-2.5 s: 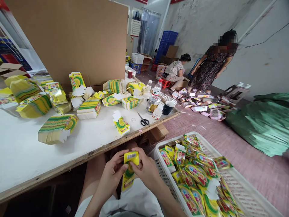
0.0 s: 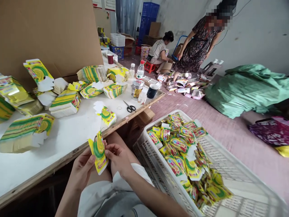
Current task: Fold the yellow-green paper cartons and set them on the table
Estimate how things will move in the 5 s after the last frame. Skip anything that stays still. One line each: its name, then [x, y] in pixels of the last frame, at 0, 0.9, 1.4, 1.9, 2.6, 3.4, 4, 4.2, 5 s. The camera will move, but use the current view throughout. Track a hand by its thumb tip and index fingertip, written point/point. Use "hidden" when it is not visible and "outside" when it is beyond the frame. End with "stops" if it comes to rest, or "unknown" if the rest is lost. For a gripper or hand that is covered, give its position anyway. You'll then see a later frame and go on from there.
yellow-green paper carton: [99, 153] [110, 161] [113, 166] [115, 161] [123, 161] [160, 150] stops
yellow-green paper carton: hidden hidden hidden hidden hidden [106, 115] [108, 116] [111, 116] [105, 148]
left hand: [96, 153]/[99, 144] [105, 155]/[102, 141] [112, 160]/[112, 143] [115, 156]/[117, 142] [122, 154]/[121, 142] [110, 150]/[110, 142] [100, 147]/[101, 140] [99, 145]/[100, 138] [105, 151]/[108, 139]
right hand: [104, 151]/[106, 150] [113, 153]/[113, 143] [121, 146]/[120, 137] [122, 152]/[118, 143] [129, 145]/[125, 142] [112, 120]/[118, 114] [119, 115]/[117, 116] [120, 116]/[119, 119] [111, 149]/[112, 148]

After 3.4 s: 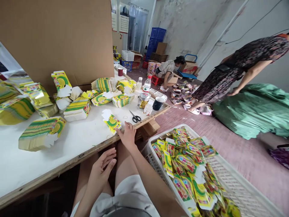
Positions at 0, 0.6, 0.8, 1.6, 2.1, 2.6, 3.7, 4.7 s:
yellow-green paper carton: [112, 123] [115, 125] [118, 124] [110, 156] [110, 159] [118, 163] [122, 169] [122, 167]
left hand: [115, 158]/[115, 150] [106, 154]/[106, 147] [105, 152]/[105, 145] [111, 159]/[114, 147] [109, 152]/[110, 148] [114, 162]/[111, 146] [121, 167]/[123, 151] [123, 163]/[122, 149]
right hand: [118, 129]/[124, 123] [125, 124]/[123, 125] [126, 125]/[125, 128] [116, 158]/[116, 156] [117, 161]/[120, 166] [124, 158]/[124, 145] [130, 159]/[127, 151] [127, 159]/[127, 150]

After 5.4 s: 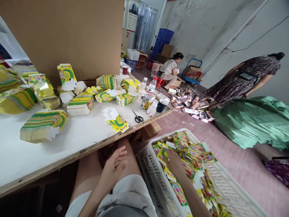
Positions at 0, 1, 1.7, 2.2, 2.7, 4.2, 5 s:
yellow-green paper carton: [119, 123] [118, 122] [120, 124] [113, 149] [111, 154] [122, 169] [124, 164]
left hand: [127, 161]/[125, 148] [116, 156]/[115, 148] [110, 148]/[109, 143] [108, 149]/[113, 141] [113, 149]/[115, 146] [124, 165]/[124, 149] [126, 163]/[126, 148]
right hand: [165, 155]/[163, 149] [124, 124]/[124, 121] [124, 125]/[125, 129] [121, 140]/[119, 142] [118, 153]/[118, 156] [127, 159]/[126, 149] [130, 158]/[129, 148]

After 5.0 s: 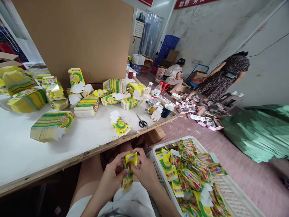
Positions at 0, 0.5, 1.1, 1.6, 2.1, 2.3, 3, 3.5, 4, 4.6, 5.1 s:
yellow-green paper carton: [129, 171] [146, 169] [176, 152] hidden hidden hidden hidden hidden hidden hidden hidden
yellow-green paper carton: hidden [122, 126] [122, 126] [122, 126] [118, 146] [117, 161] [120, 162] [127, 177] [131, 179] stops
left hand: [130, 169]/[130, 153] [136, 172]/[136, 154] [129, 164]/[128, 154] [123, 165]/[122, 154] [109, 155]/[110, 144] [115, 161]/[118, 151] [116, 159]/[106, 145] [123, 170]/[122, 159] [125, 169]/[120, 151] [125, 169]/[127, 155] [129, 170]/[130, 156]
right hand: [133, 164]/[133, 153] [153, 157]/[153, 158] [174, 143]/[174, 142] [122, 124]/[126, 122] [123, 137]/[123, 136] [121, 157]/[121, 155] [122, 164]/[124, 154] [130, 166]/[128, 152] [134, 159]/[136, 144] [132, 167]/[130, 154] [132, 163]/[130, 154]

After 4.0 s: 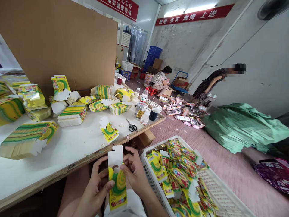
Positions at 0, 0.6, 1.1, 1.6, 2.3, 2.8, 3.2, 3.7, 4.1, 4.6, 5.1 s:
yellow-green paper carton: [117, 185] [116, 183] [117, 183] [194, 168] hidden hidden hidden hidden hidden hidden hidden
yellow-green paper carton: [110, 132] [110, 132] [110, 132] [110, 132] [108, 130] [107, 151] [107, 166] [113, 171] [117, 186] [120, 188] [119, 182]
left hand: [112, 176]/[108, 158] [114, 176]/[116, 161] [117, 176]/[118, 162] [121, 171]/[120, 157] [109, 172]/[108, 160] [97, 162]/[99, 150] [105, 164]/[108, 156] [110, 169]/[106, 153] [114, 182]/[113, 172] [117, 181]/[117, 162] [117, 178]/[118, 162]
right hand: [121, 164]/[123, 149] [121, 174]/[119, 160] [121, 169]/[118, 160] [187, 161]/[187, 158] [109, 135]/[116, 130] [114, 146]/[115, 147] [111, 167]/[112, 166] [117, 169]/[119, 153] [121, 171]/[120, 163] [127, 161]/[126, 162] [123, 172]/[121, 161]

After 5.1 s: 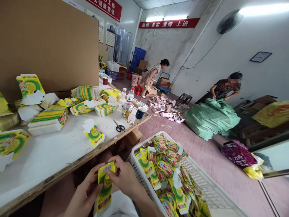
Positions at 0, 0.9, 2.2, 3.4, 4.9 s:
yellow-green paper carton: [105, 186] [168, 158] hidden hidden hidden
yellow-green paper carton: [95, 135] [95, 135] [96, 138] [98, 173] [105, 181]
left hand: [103, 182]/[104, 165] [109, 174]/[107, 159] [80, 171]/[80, 161] [97, 175]/[86, 161] [105, 179]/[104, 160]
right hand: [110, 174]/[108, 164] [162, 154]/[161, 151] [103, 137]/[102, 137] [102, 174]/[105, 166] [112, 169]/[110, 161]

